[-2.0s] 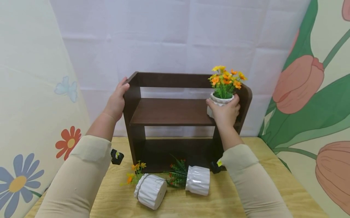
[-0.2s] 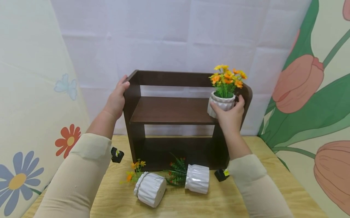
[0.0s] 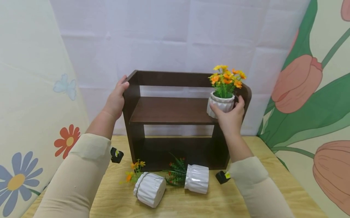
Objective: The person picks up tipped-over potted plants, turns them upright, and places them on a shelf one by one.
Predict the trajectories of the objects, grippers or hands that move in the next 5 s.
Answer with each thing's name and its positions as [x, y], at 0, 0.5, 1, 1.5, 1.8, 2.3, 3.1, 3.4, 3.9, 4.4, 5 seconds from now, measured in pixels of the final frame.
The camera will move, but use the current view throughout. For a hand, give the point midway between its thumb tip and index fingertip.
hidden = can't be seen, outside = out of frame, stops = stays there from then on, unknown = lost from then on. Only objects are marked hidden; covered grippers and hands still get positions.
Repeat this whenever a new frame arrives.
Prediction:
right hand: [220, 99] [219, 104] [217, 113] [213, 123] [209, 127] [202, 135] [188, 156] [186, 164] [184, 172] [183, 175] [183, 176]

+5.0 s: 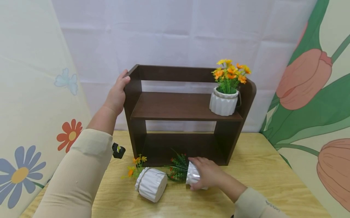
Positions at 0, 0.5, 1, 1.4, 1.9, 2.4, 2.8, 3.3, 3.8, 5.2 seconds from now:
white pot with green grass and red flowers: [192, 174] [192, 173] [193, 172] [193, 170] [193, 169] [193, 168] [193, 168] [194, 168] [196, 168] [201, 170]
right hand: [184, 173] [184, 173] [186, 171] [186, 169] [186, 168] [187, 167] [187, 166] [189, 166] [191, 167] [198, 171]

